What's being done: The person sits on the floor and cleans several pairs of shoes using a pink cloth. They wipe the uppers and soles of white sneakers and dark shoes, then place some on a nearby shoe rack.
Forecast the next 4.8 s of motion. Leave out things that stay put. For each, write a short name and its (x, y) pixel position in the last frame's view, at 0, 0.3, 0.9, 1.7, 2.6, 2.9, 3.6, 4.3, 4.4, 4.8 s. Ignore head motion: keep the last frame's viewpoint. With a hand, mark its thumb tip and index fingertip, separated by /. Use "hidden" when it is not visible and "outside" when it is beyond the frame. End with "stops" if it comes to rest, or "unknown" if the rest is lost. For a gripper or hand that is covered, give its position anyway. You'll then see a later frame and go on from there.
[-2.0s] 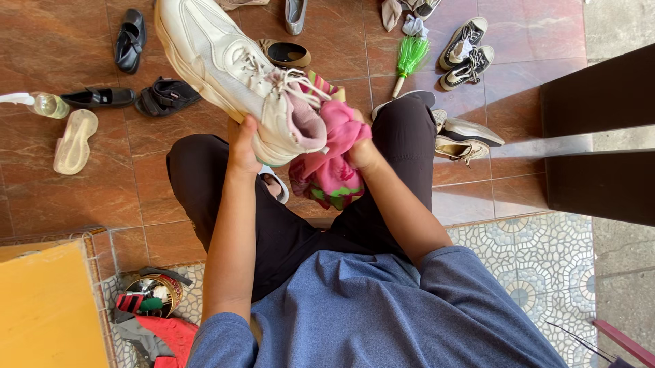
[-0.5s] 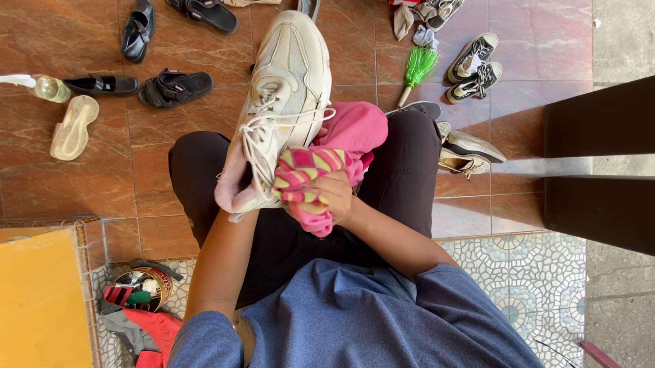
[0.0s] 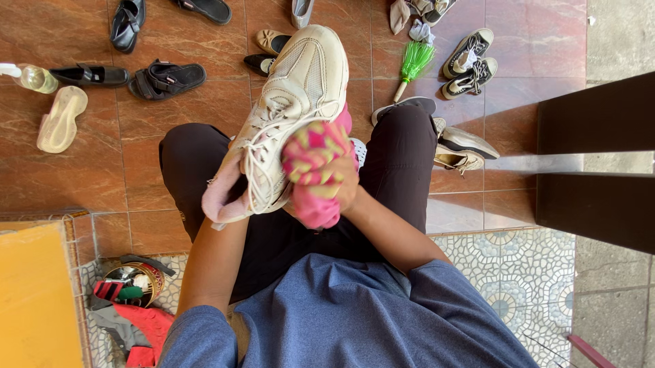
white lace-up sneaker: (285, 123) (270, 119) (268, 114) (267, 109) (269, 102) (311, 129) (319, 103) (240, 71) (247, 72) (269, 75)
pink patterned cloth: (317, 172) (310, 175) (343, 153) (316, 163) (328, 125) (365, 109) (345, 118) (324, 166) (323, 170) (318, 173)
left hand: (241, 145)/(291, 150) (237, 141)/(290, 150) (230, 119)/(298, 135) (228, 140)/(291, 135) (256, 138)/(290, 118) (287, 159)/(305, 135) (316, 159)/(290, 104) (218, 87)/(254, 66) (228, 79)/(263, 62) (259, 78)/(286, 74)
right hand: (294, 186)/(293, 165) (294, 199)/(279, 192) (326, 130)/(322, 107) (294, 171)/(287, 140) (325, 145)/(325, 115) (349, 117)/(353, 103) (325, 141)/(319, 119) (323, 149)/(317, 93) (320, 160)/(317, 94) (309, 142)/(303, 109)

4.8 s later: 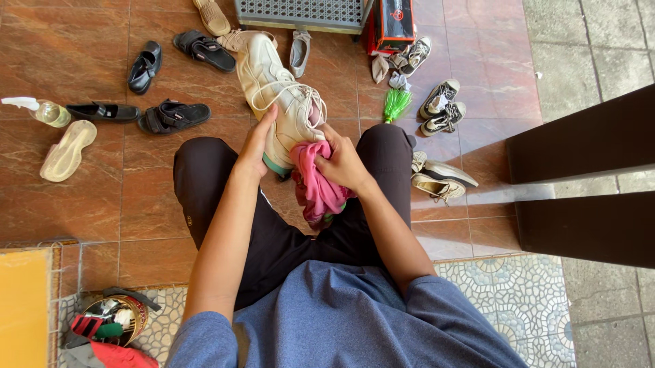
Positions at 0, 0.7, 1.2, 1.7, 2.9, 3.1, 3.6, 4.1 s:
white lace-up sneaker: (278, 102) (298, 14) outside hidden hidden hidden hidden hidden
pink patterned cloth: (319, 182) (333, 123) (299, 4) (285, 11) (306, 68) (304, 64) (314, 63) (309, 60)
left hand: (270, 105)/(290, 106) (305, 81)/(288, 77) (348, 124)/(338, 114) (348, 112)/(338, 101) (302, 63)/(295, 48) (302, 69)/(298, 54) (323, 73)/(315, 61) (305, 71)/(301, 66)
right hand: (312, 155)/(307, 127) (311, 73)/(318, 66) outside outside (313, 68)/(322, 58) (308, 68)/(320, 50) (311, 71)/(325, 47) (309, 61)/(334, 38)

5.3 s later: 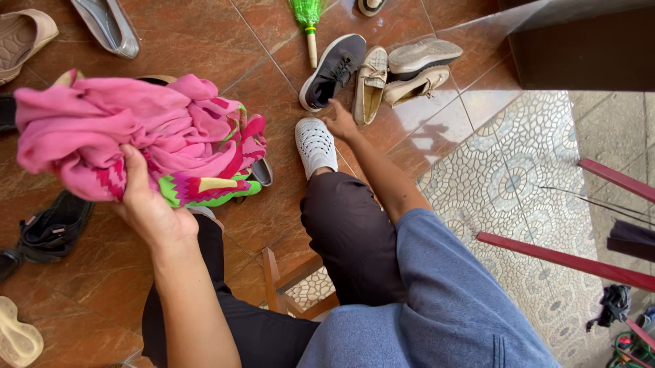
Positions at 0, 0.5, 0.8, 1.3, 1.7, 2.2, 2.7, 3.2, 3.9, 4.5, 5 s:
pink patterned cloth: (138, 138) (147, 146) (176, 152) (249, 291) outside (258, 324) outside (278, 300) (271, 320) (291, 312) (298, 294)
dark grey sneaker with white sole: (333, 72) (329, 76) (323, 75) (350, 162) outside outside outside outside (140, 349) (165, 345) (199, 307)
left hand: (130, 147)/(115, 130) (137, 154)/(145, 133) (191, 167)/(167, 146) (247, 302)/(232, 266) outside (256, 332)/(175, 290) (163, 241)/(162, 215) (139, 287)/(127, 262) (194, 292)/(81, 311) (211, 307)/(155, 271) (261, 359)/outside
right hand: (323, 117)/(330, 98) (321, 108)/(325, 101) (341, 104)/(341, 99) (331, 197)/(363, 188) outside outside (247, 359)/(235, 364) (287, 296)/(270, 268) (253, 316)/(230, 277) (265, 290)/(256, 277) (277, 268)/(273, 261)

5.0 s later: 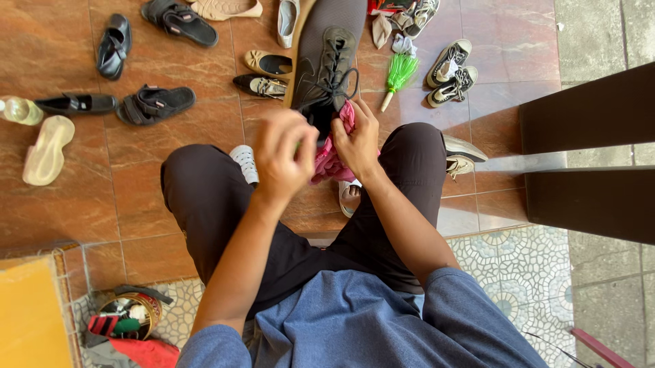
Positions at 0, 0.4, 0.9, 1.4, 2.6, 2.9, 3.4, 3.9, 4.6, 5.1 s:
pink patterned cloth: (336, 151) (331, 135) (318, 128) (325, 122) (341, 157) (346, 140) (326, 148) (321, 154) (352, 127) (338, 135)
dark grey sneaker with white sole: (325, 63) (310, 61) (263, 65) (274, 104) (294, 143) (290, 115) (295, 75) (286, 88) (304, 87) (287, 116)
left hand: (319, 131)/(307, 118) (289, 104)/(312, 92) (256, 107)/(255, 93) (295, 132)/(296, 123) (291, 168)/(289, 152) (290, 148)/(288, 136) (272, 127)/(274, 106) (258, 121)/(270, 103) (271, 133)/(294, 114) (299, 147)/(305, 129)
right hand: (338, 118)/(340, 110) (326, 126)/(331, 105) (330, 114)/(348, 91) (328, 125)/(336, 105) (340, 147)/(347, 124) (370, 111)/(370, 98) (332, 128)/(333, 117) (327, 126)/(324, 115) (378, 93)/(384, 87) (351, 109)/(355, 95)

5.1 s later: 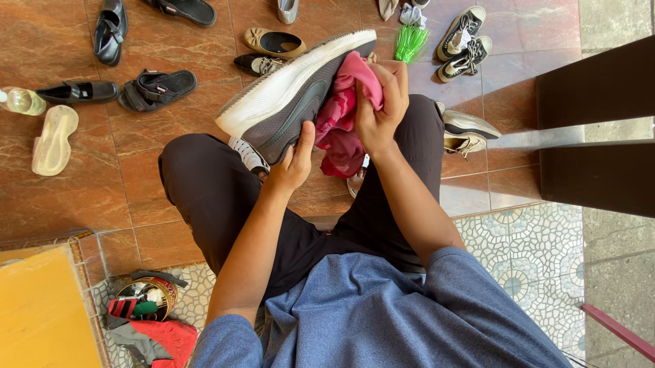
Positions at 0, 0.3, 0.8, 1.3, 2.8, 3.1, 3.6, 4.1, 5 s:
pink patterned cloth: (346, 114) (328, 117) (337, 117) (326, 118) (338, 133) (360, 99) (324, 126) (323, 137) (324, 144)
dark grey sneaker with white sole: (292, 94) (277, 101) (284, 102) (284, 100) (295, 104) (285, 97) (275, 72) (254, 113) (284, 101)
left hand: (305, 127)/(311, 108) (286, 118)/(287, 102) (310, 122)/(309, 109) (291, 123)/(293, 101) (304, 137)/(301, 110) (279, 124)/(281, 96) (243, 102)/(266, 81) (243, 115)/(263, 97) (238, 101)/(273, 80)
right hand: (360, 86)/(364, 70) (335, 106)/(339, 91) (342, 100)/(343, 84) (316, 119)/(332, 73) (334, 124)/(343, 117) (386, 58)/(386, 57) (318, 109)/(323, 96) (318, 131)/(318, 115) (319, 121)/(328, 113)

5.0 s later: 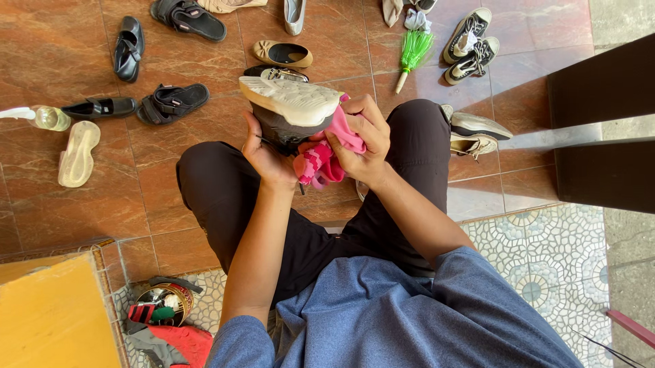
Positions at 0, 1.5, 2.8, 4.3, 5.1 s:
pink patterned cloth: (327, 151) (328, 97) (310, 138) (312, 146) (308, 140)
dark grey sneaker with white sole: (290, 110) (287, 84) (211, 144) (250, 95) (264, 84)
left hand: (246, 112)/(279, 91) (239, 127)/(269, 93) (229, 123)/(248, 104) (266, 101)/(274, 102) (236, 120)/(244, 96)
right hand: (322, 128)/(330, 121) (335, 100)/(344, 78) (312, 143)/(313, 108) (323, 117)/(321, 93) (305, 141)/(299, 115)

